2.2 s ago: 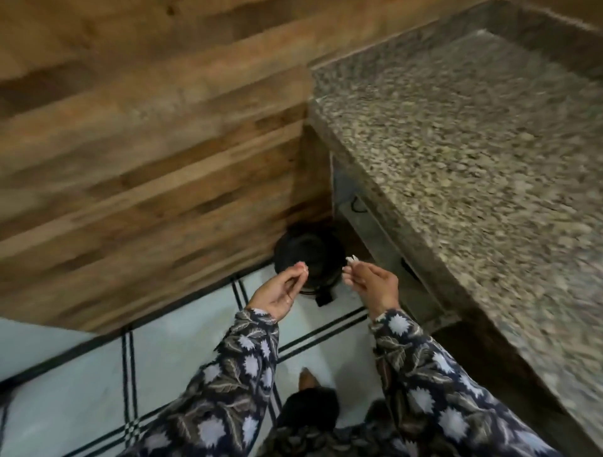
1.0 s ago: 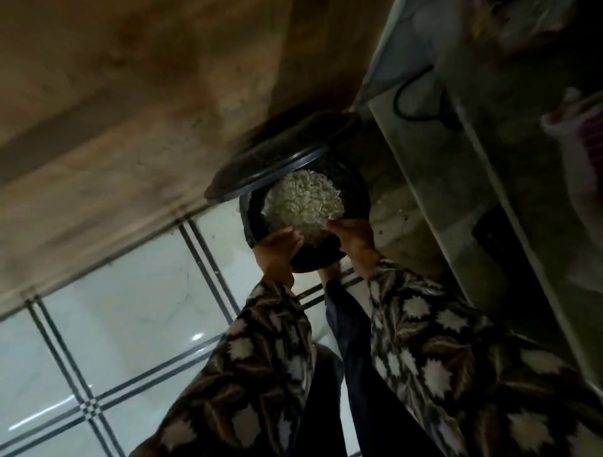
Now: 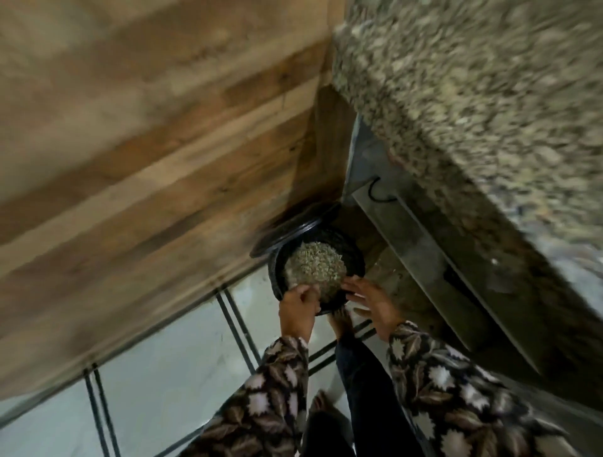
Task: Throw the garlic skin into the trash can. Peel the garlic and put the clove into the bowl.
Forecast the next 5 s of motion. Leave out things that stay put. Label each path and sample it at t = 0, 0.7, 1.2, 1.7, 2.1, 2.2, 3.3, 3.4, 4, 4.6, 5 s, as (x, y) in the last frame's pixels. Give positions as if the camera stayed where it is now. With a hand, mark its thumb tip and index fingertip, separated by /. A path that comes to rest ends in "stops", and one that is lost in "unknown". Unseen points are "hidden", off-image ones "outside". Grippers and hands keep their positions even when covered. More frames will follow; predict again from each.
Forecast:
left hand: (314, 290)/(319, 295) outside unknown

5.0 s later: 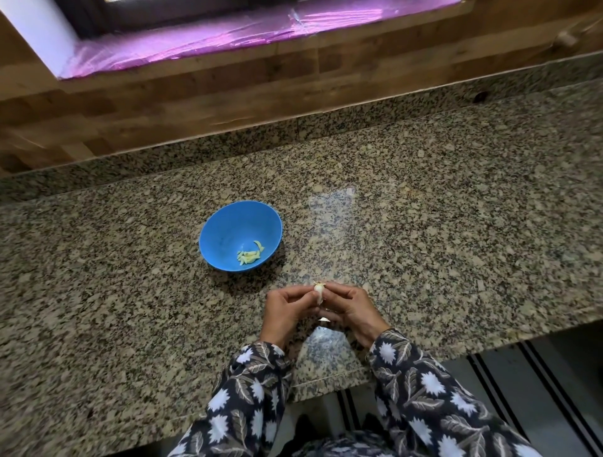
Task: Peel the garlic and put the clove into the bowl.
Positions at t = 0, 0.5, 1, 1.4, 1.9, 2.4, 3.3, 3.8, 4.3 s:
large unpeeled garlic piece: (319, 292) (319, 285) (376, 277) stops
left hand: (317, 294)/(317, 288) (316, 283)/(316, 280) (309, 300)/(307, 299) (301, 295)/(300, 293) (298, 296)/(302, 295) (300, 298)/(298, 299) (305, 295)/(307, 298) (311, 296)/(305, 305) (302, 296)/(303, 306)
right hand: (320, 293)/(313, 286) (318, 290)/(314, 282) (373, 279)/(374, 265) (320, 301)/(316, 276) (319, 308)/(317, 281) (319, 307)/(317, 281) (309, 308)/(305, 306) (315, 302)/(311, 307) (308, 297)/(307, 295)

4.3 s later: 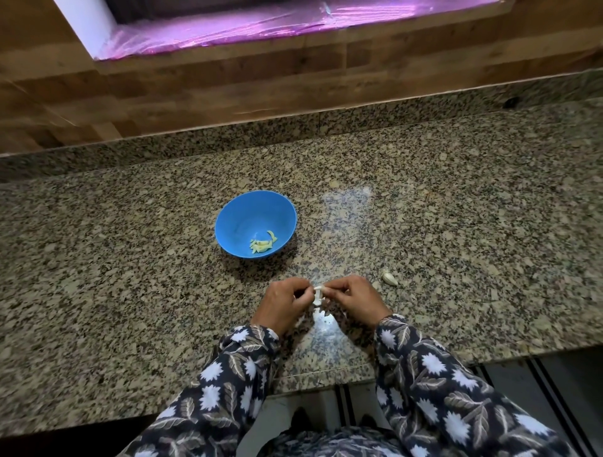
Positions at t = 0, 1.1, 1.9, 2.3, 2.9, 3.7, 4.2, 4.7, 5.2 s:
left hand: (311, 288)/(311, 298) (313, 287)/(316, 286) (319, 299)/(322, 291) (315, 302)/(312, 289) (312, 299)/(298, 290) (320, 294)/(317, 281) (316, 288)/(323, 294) (322, 287)/(321, 274) (321, 289)/(320, 280)
right hand: (317, 290)/(316, 288) (323, 284)/(321, 278) (329, 293)/(324, 308) (330, 298)/(331, 303) (319, 296)/(315, 297) (325, 289)/(324, 285) (326, 286)/(326, 283) (324, 290)/(324, 293) (324, 294)/(322, 288)

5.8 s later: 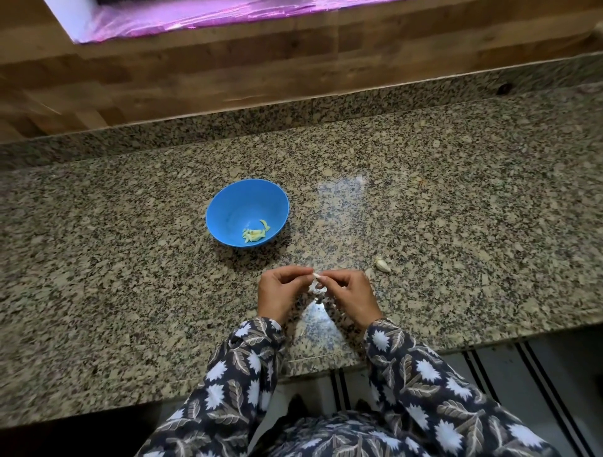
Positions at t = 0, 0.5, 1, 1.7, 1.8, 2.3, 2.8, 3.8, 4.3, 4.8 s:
thin garlic clove: (316, 276) (315, 282) (310, 288) (311, 279) (311, 279) (310, 282) stops
left hand: (313, 280)/(311, 271) (309, 285)/(311, 271) (307, 289)/(308, 283) (310, 278)/(311, 280) (308, 279)/(306, 274) (308, 284)/(305, 272) (312, 288)/(302, 276) (306, 289)/(299, 272) (308, 291)/(304, 277) (308, 293)/(306, 281)
right hand: (319, 277)/(316, 272) (317, 280)/(308, 286) (313, 291)/(311, 298) (310, 274)/(309, 278) (313, 276)/(308, 283) (310, 282)/(304, 268) (312, 282)/(311, 276) (319, 284)/(318, 274) (316, 286)/(310, 279) (315, 284)/(310, 281)

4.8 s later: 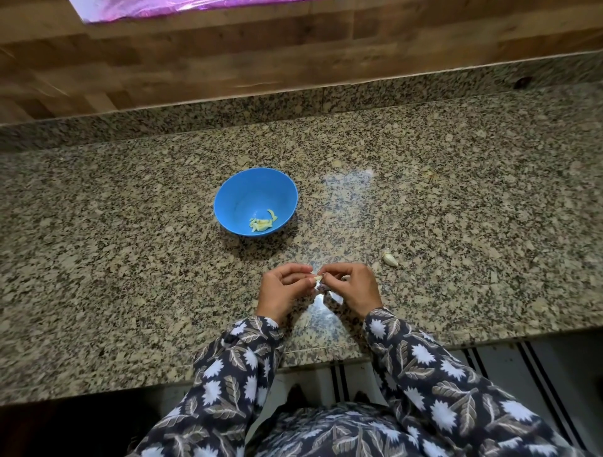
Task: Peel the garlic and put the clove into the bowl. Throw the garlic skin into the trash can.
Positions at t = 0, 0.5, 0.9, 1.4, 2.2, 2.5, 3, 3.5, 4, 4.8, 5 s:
thin garlic clove: (318, 278) (317, 274) (318, 273) (312, 274) (266, 274) (251, 275) (251, 275) (251, 275) (251, 275) hidden hidden
bits of garlic skin: hidden hidden hidden (324, 271) (357, 275) (378, 280) (417, 282) (343, 279) (213, 369) outside outside
left hand: (315, 284)/(313, 272) (315, 280)/(312, 269) (313, 278)/(310, 268) (308, 281)/(304, 267) (278, 282)/(274, 259) (350, 281)/(338, 249) (389, 299)/(394, 274) (272, 327)/(287, 307) (219, 333)/(223, 317) outside outside
right hand: (321, 275)/(317, 272) (321, 269)/(318, 267) (326, 272)/(322, 267) (328, 270)/(322, 262) (360, 270)/(358, 269) (383, 279)/(380, 279) (421, 283)/(420, 281) (347, 274)/(346, 274) (279, 296)/(278, 296) outside outside

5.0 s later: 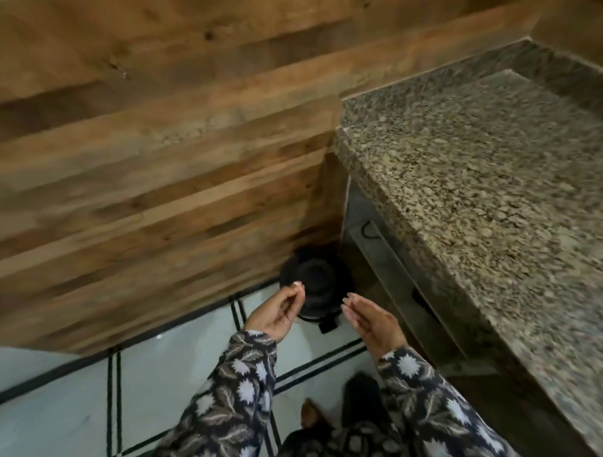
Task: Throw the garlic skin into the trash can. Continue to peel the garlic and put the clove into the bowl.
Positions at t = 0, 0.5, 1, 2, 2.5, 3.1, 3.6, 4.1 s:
bits of garlic skin: (347, 301) (326, 275) hidden hidden hidden hidden hidden hidden
small scrap of garlic skin: (297, 284) (286, 270) (307, 282) hidden hidden hidden hidden hidden
left hand: (299, 289)/(302, 285) (287, 276)/(290, 272) (302, 285)/(303, 284) (324, 268)/(328, 263) outside outside outside outside
right hand: (352, 301)/(345, 297) (333, 277)/(325, 275) (324, 278)/(325, 282) (352, 266)/(345, 264) outside outside outside outside

